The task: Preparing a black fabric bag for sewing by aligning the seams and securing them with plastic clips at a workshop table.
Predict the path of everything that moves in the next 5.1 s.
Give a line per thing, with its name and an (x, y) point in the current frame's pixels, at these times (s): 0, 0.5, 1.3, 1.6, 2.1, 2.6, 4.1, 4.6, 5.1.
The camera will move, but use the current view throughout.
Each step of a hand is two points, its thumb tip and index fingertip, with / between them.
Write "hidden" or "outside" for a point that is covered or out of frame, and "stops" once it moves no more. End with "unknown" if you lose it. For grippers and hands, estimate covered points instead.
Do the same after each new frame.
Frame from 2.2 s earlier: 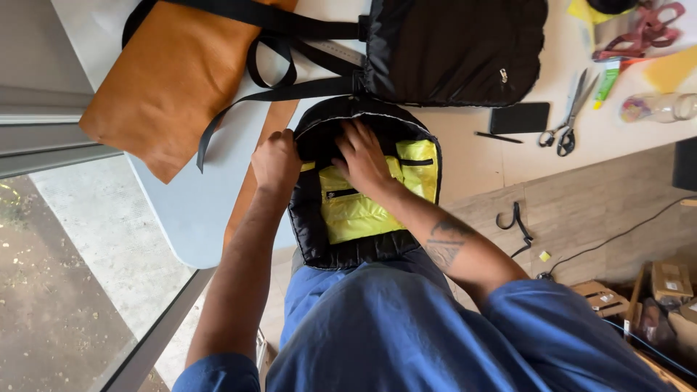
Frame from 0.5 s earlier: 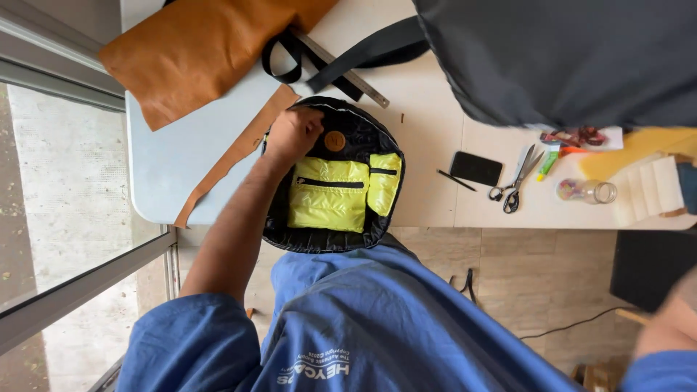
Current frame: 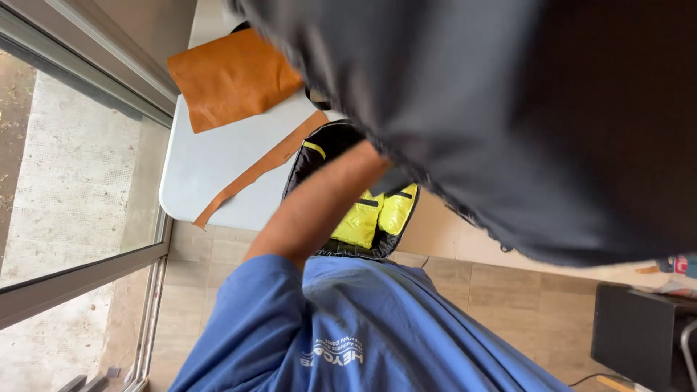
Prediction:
black bag body with yellow pockets: (354, 201) (292, 177) (352, 140) (350, 140) (367, 130) (379, 135) (384, 130) (402, 113) (402, 113)
black zippered bag panel with straps: (512, 120) (456, 160) (359, 225) (356, 221) (367, 204) (363, 206) (360, 199) (366, 196) (361, 208)
left hand: (458, 156)/(465, 119) (398, 210)/(398, 185) (348, 209)/(347, 192) (310, 201)/(312, 190) (314, 210)/(308, 199) (316, 238)/(316, 235) (321, 247)/(301, 217) (326, 198)/(313, 170) (365, 174)/(366, 148)

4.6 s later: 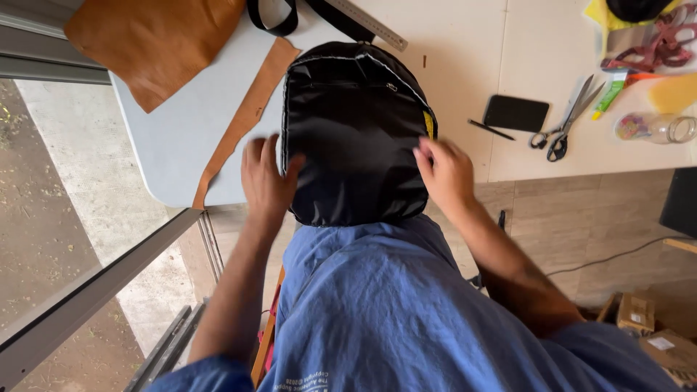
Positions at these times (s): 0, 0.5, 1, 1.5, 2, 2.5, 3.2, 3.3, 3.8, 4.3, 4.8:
black bag body with yellow pockets: (354, 54) (354, 54) (354, 54) (354, 54) (354, 54) (354, 54) (354, 54) (354, 54) (354, 54) (354, 54) (301, 54)
black zippered bag panel with straps: (355, 144) (360, 146) (362, 151) (358, 165) (360, 176) (361, 172) (358, 148) (358, 151) (357, 181) (352, 167) (345, 155)
left hand: (306, 160)/(278, 132) (353, 108)/(347, 71) (358, 116)/(353, 49) (346, 111)/(344, 99) (344, 124)/(343, 122) (338, 119)/(344, 121) (341, 88)/(343, 79) (340, 86)/(343, 83) (330, 139)/(333, 138) (321, 120)/(321, 119) (323, 100)/(321, 95)
right hand: (413, 151)/(419, 143) (362, 99)/(376, 61) (354, 118)/(378, 48) (376, 107)/(381, 98) (378, 120)/(383, 119) (379, 122)/(380, 115) (375, 68)/(375, 74) (374, 73)/(375, 80) (367, 128)/(368, 130) (356, 102)/(359, 109) (351, 82)/(354, 89)

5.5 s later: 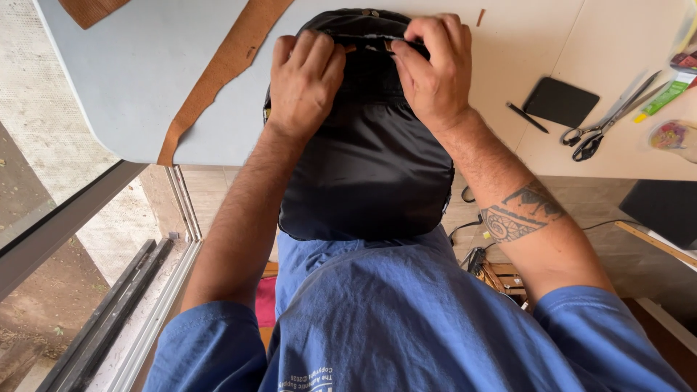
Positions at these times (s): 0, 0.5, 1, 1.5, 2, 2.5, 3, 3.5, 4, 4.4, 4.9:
black bag body with yellow pockets: (365, 27) (365, 21) outside outside outside (492, 0) outside (531, 43) (520, 57) (523, 40) (510, 32)
black zippered bag panel with straps: (366, 144) (367, 136) (392, 115) (402, 115) (403, 115) (411, 117) (420, 129) (417, 136) (419, 138) (426, 138) (417, 138)
clear glass jar: (674, 136) (674, 136) (674, 136) (674, 136) (674, 136) (674, 136) (674, 136) (674, 136) (685, 144) (690, 71) (612, 31)
bunch of colourful plastic clips: (669, 136) (669, 136) (669, 136) (669, 136) (669, 136) (669, 136) (669, 136) (669, 136) (692, 139) outside outside
left hand: (335, 41)/(335, 59) (341, 34)/(342, 39) outside outside (422, 18)/(424, 2) (438, 13)/(441, 6) (446, 10)/(447, 8) (434, 2)/outside (405, 3)/(401, 5) (399, 6)/(397, 9) (392, 10)/(395, 9)
right hand: (397, 36)/(398, 45) (397, 31)/(400, 36) (458, 10)/(461, 11) (469, 14)/(469, 16) (479, 14)/(475, 18) (479, 20)/(484, 22) (476, 19)/(488, 19) (586, 126)/(605, 123) (682, 136)/outside (672, 81)/outside (598, 59)/(638, 17)

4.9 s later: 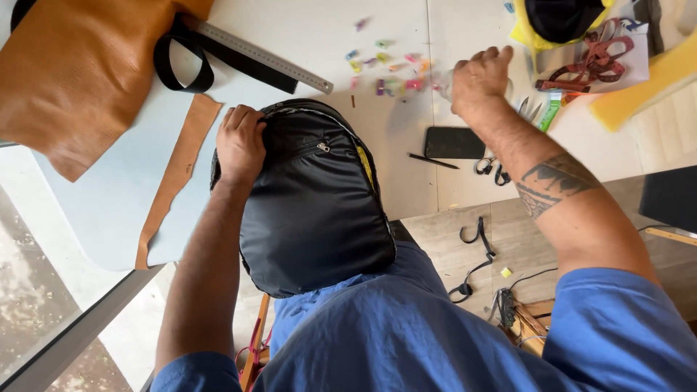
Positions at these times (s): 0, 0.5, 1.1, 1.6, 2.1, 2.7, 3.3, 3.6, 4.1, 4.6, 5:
black bag body with yellow pockets: (332, 114) (331, 115) (321, 107) (309, 105) (316, 108) hidden hidden hidden hidden hidden hidden
clear glass jar: (457, 83) (507, 73) (489, 78) stops
bunch of colourful plastic clips: (394, 70) (351, 68) stops
pink plastic clip: hidden (369, 73) (369, 73) (375, 74) (303, 91) (284, 114) (284, 113) (279, 119) (286, 112) (282, 97) (313, 95)
purple plastic clip: (380, 87) (356, 87) stops
left hand: (258, 119)/(261, 118) (260, 118)/(263, 117) (265, 115)/(267, 116) (268, 117)/(269, 116) (274, 119)/(277, 118) (281, 122)/(280, 120) (273, 130)/(279, 115) (280, 120)/(279, 120) (289, 131)/(284, 120) (291, 125)/(288, 120) (287, 123)/(282, 121)
right hand: (453, 106)/(470, 69) (493, 69)/(535, 65) (374, 77)/(380, 60) (375, 78)/(377, 65) (306, 86)/(295, 87) (286, 116)/(277, 108) (281, 99)/(274, 91) (274, 116)/(281, 113) (283, 111)/(290, 119) (276, 89)/(282, 102) (312, 117)/(303, 115)

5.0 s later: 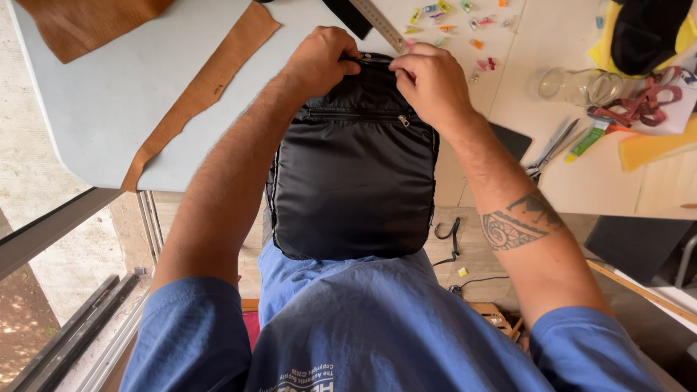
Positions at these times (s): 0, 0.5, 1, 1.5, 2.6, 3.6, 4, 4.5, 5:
pink plastic clip: (409, 46) (393, 50) (399, 58) (419, 22) (360, 56) (302, 67) hidden hidden hidden
left hand: (358, 69)/(353, 66) (358, 70)/(356, 62) (357, 68)/(357, 62) (355, 69)/(356, 64) (351, 67)/(349, 60) (302, 81)/(299, 64) (334, 56)/(339, 52) (346, 56)/(347, 55) (349, 43)/(342, 52)
right hand: (400, 71)/(391, 66) (384, 70)/(386, 64) (382, 69)/(384, 58) (418, 25)/(405, 21) (367, 43)/(370, 28) (358, 69)/(360, 64) (367, 61)/(365, 55) (379, 58)/(378, 59) (435, 50)/(435, 50)

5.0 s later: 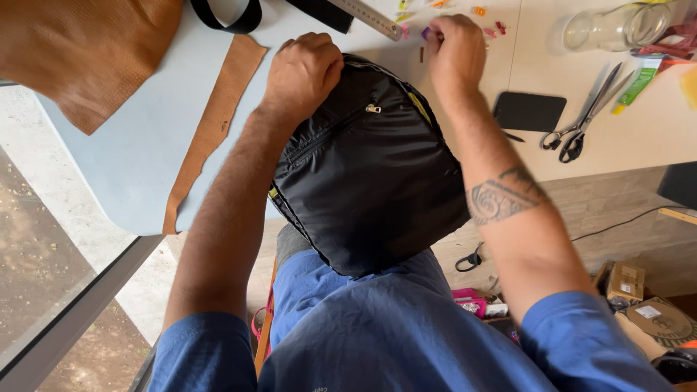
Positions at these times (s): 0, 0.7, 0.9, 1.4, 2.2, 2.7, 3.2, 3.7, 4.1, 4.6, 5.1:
black zippered bag panel with straps: (368, 169) (373, 170) (371, 172) (371, 172) (383, 164) (384, 173) (388, 170) (377, 166) (382, 168) stops
purple plastic clip: (429, 34) (371, 42) (346, 61) (344, 60) (285, 90) (285, 90) (285, 90) (285, 90) (285, 90) (285, 90) hidden
yellow-green plastic clip: hidden hidden hidden hidden hidden (401, 21) (401, 21) (399, 14) (321, 77) (317, 82) hidden
left hand: (335, 59)/(330, 70) (339, 61)/(333, 70) (341, 61)/(335, 67) (341, 60)/(333, 64) (287, 88)/(294, 95) (301, 92)/(318, 86) (307, 89)/(322, 69) (307, 92)/(313, 70) (309, 93)/(315, 74) (305, 91)/(307, 73) (324, 82)/(342, 74)
right hand: (429, 39)/(428, 39) (374, 36)/(366, 30) (353, 58)/(352, 54) (352, 53)/(350, 53) (384, 71)/(377, 70) (367, 88)/(369, 92) (378, 81)/(374, 84) outside (325, 76)/(327, 65) (329, 69)/(321, 56) (373, 98)/(379, 95)

